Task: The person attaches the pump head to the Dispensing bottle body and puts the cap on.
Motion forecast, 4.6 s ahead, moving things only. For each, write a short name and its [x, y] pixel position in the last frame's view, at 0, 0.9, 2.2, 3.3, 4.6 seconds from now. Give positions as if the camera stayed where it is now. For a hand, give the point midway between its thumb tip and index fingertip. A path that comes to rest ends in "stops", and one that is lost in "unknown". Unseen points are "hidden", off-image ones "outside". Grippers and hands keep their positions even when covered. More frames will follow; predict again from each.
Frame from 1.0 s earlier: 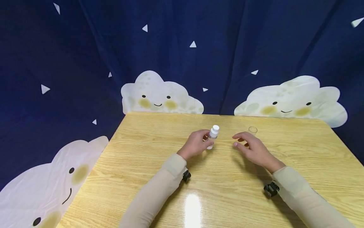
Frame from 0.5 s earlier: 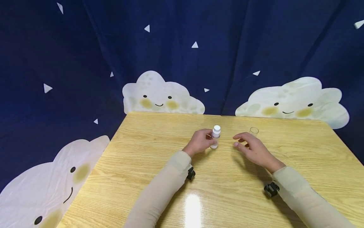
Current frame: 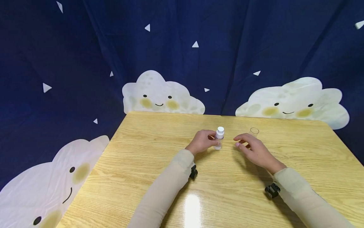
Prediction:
right hand: [236, 141] [239, 142] [258, 136] [261, 134] [253, 134]

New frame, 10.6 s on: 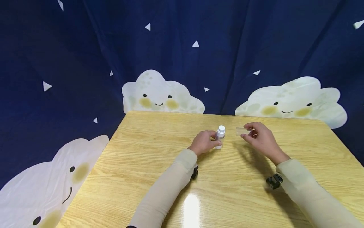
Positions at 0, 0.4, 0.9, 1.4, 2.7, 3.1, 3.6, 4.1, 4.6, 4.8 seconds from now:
clear plastic cap: [242, 132] [243, 132] [239, 130] [232, 125] [223, 123] [223, 124] stops
right hand: [245, 132] [245, 132] [241, 128] [235, 123] [222, 123] stops

